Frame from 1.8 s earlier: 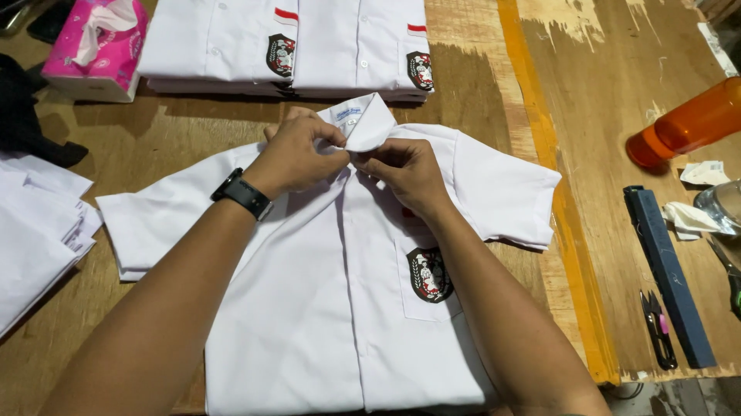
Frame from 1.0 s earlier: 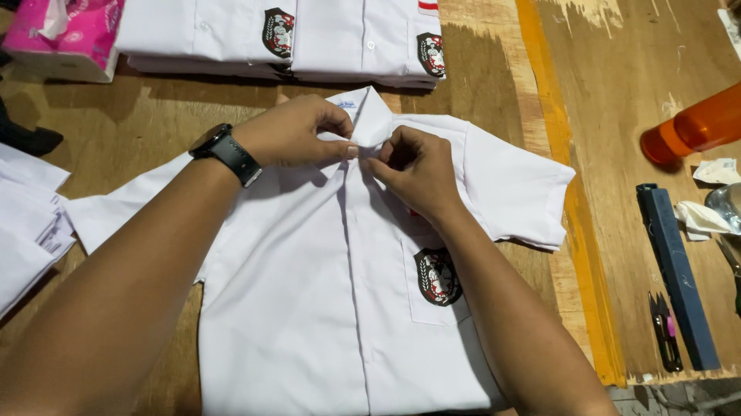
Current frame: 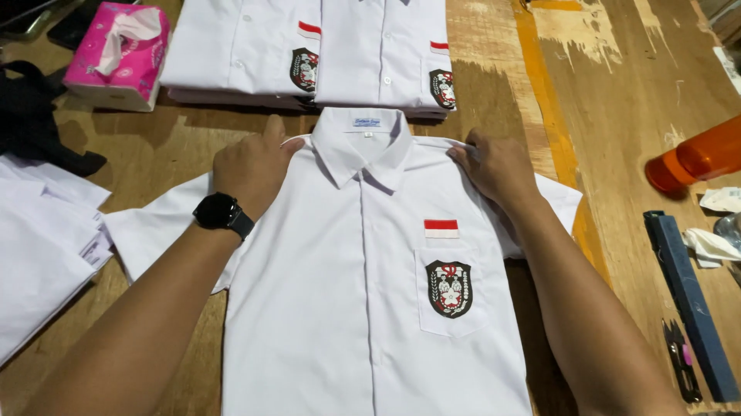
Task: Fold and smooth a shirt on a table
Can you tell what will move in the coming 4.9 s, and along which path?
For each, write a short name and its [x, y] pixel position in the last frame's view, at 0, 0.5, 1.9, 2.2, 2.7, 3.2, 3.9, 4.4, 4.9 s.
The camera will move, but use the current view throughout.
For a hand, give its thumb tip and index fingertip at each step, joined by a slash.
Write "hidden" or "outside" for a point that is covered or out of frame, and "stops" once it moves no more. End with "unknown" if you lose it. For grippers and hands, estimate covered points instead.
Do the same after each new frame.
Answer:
white short-sleeved uniform shirt: [366, 280] [363, 281] [369, 284] [368, 275] [366, 274] [367, 296] [374, 272] [371, 286] [362, 290]
left hand: [301, 139]/[274, 143] [315, 147]/[303, 136] [259, 143]/[245, 153] [269, 154]/[230, 116] outside outside outside [162, 245]/[139, 248] [153, 299]/[96, 262]
right hand: [455, 150]/[469, 148] [388, 135]/[398, 138] [458, 147]/[475, 153] [476, 160]/[490, 128] outside outside outside [226, 398]/[242, 325] [232, 277]/[227, 257]

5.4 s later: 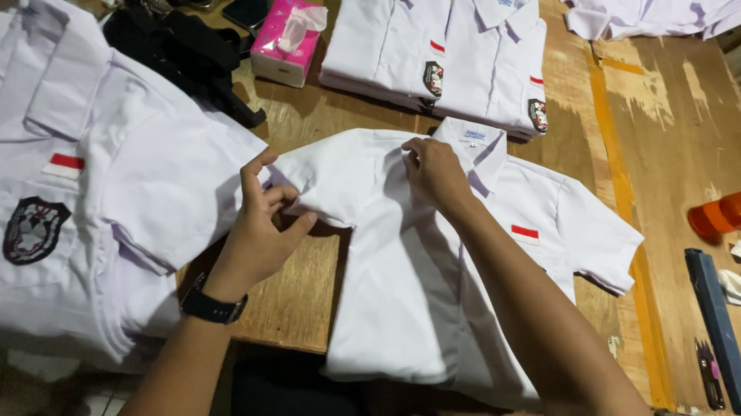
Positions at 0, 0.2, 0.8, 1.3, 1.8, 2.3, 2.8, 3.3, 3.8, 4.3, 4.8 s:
white short-sleeved uniform shirt: [459, 252] [455, 251] [456, 260] [452, 257] [465, 266] [442, 266] [458, 293] [446, 271] [452, 270] stops
left hand: [310, 217]/[275, 158] [317, 215]/[270, 150] [348, 179]/[332, 142] [407, 129]/[383, 128] [412, 266]/[424, 219] [348, 404]/[298, 380] [290, 414]/[267, 408] [447, 221]/[450, 220] [464, 223]/[460, 218] [466, 219]/[467, 220] [467, 218]/[468, 216]
right hand: [410, 159]/[403, 149] [351, 137]/[357, 116] [411, 127]/[410, 114] [405, 266]/[415, 211] outside/[414, 350] outside/[528, 397] outside [460, 233]/[468, 238] [473, 229]/[471, 236] [480, 224]/[476, 230] [476, 226]/[472, 228]

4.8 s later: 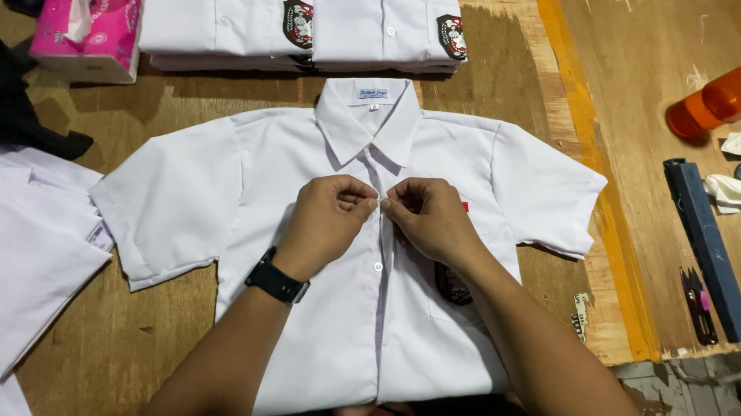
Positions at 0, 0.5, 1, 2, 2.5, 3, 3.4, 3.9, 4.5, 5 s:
white short-sleeved uniform shirt: [377, 261] [379, 262] [378, 263] [374, 265] [375, 266] [374, 266] [375, 267] [376, 264] [378, 265] [372, 280]
left hand: [369, 202]/[374, 197] [372, 203]/[374, 197] [369, 204]/[375, 197] [374, 198]/[373, 197] [372, 196]/[371, 195] [368, 192]/[368, 193] [370, 192]/[371, 192] [373, 207]/[347, 182] [372, 205]/[350, 189] [364, 273]/[347, 220]
right hand: [387, 207]/[386, 208] [388, 206]/[385, 208] [389, 211]/[385, 207] [370, 209]/[397, 201] [382, 216]/[387, 207] [384, 214]/[384, 203] [387, 209]/[387, 210] [386, 211]/[388, 212] [391, 211]/[386, 213] [408, 233]/[407, 208]

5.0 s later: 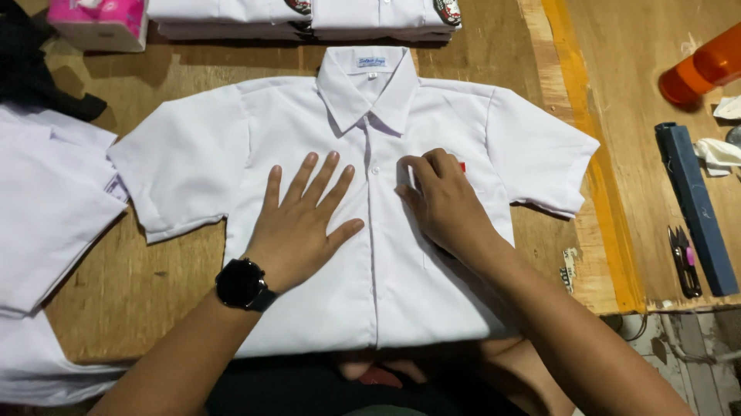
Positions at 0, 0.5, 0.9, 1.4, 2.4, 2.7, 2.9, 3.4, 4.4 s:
left hand: [363, 220]/[347, 174] [363, 238]/[360, 225] [366, 230]/[367, 231] [367, 237]/[370, 230] [363, 223]/[367, 231] [367, 215]/[366, 222] [364, 213]/[365, 220] [368, 217]/[368, 224] [373, 225]/[370, 222]
right hand: [405, 188]/[404, 164] [388, 233]/[387, 227] [387, 242]/[391, 240] [382, 236]/[385, 234] [375, 245]/[379, 236] [376, 240]/[376, 229] [374, 259]/[371, 241] [373, 260]/[368, 236] [379, 261]/[378, 237]

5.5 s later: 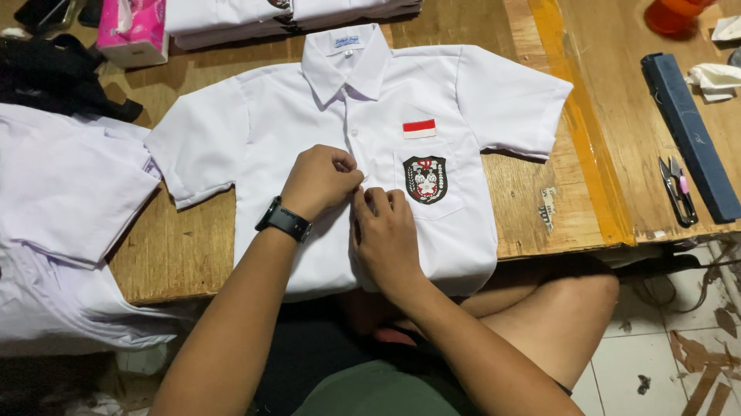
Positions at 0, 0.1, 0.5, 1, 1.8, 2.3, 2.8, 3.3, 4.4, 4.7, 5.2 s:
white short-sleeved uniform shirt: [360, 185] [361, 184] [358, 182] [357, 181] [355, 182] [350, 188] [345, 187] [349, 187] stops
left hand: [356, 178]/[357, 176] [357, 177]/[358, 176] [353, 178]/[351, 175] [354, 177]/[352, 175] [355, 176]/[334, 164] [346, 186]/[332, 170] [245, 205]/[206, 201] [297, 190]/[283, 164] [261, 206]/[228, 217] [244, 173]/[233, 176] [252, 208]/[252, 203]
right hand: [358, 216]/[357, 190] [358, 216]/[357, 191] [357, 219]/[356, 190] [357, 222]/[355, 189] [358, 205]/[354, 193] [358, 191]/[361, 191] [465, 182]/[494, 178] [420, 186]/[437, 152] [469, 182]/[495, 193] [464, 152]/[475, 158] [469, 178]/[472, 166]

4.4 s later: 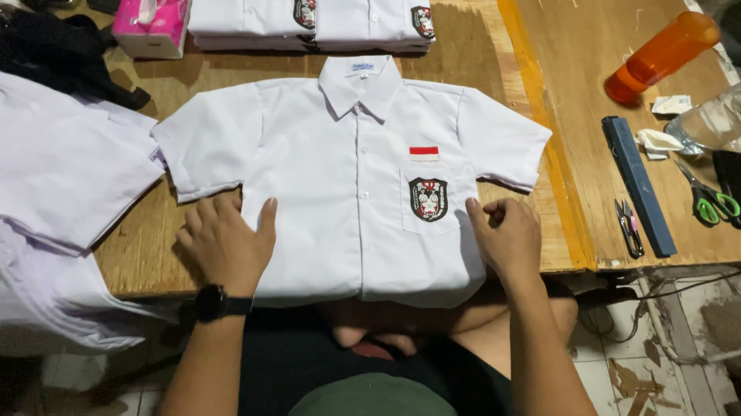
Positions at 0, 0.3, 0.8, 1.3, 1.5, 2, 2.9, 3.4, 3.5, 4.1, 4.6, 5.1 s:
white short-sleeved uniform shirt: [361, 196] [361, 192] [367, 191] [370, 161] [369, 163] [366, 156] [369, 155] stops
left hand: [272, 203]/[236, 211] [258, 170]/[244, 172] [269, 203]/[268, 199] [294, 162]/[233, 120] [363, 199]/[357, 153] [358, 145]/[364, 136] [363, 141]/[369, 138] [361, 141]/[368, 138] [361, 143]/[368, 140] [365, 142]/[371, 140] stops
right hand: [468, 200]/[487, 212] [462, 174]/[470, 180] [469, 195]/[472, 185] [450, 159]/[498, 117] [400, 180]/[413, 136] [364, 151]/[378, 154] [385, 148]/[384, 156] [381, 153]/[380, 156] [383, 152]/[381, 156] [379, 151]/[378, 154] stops

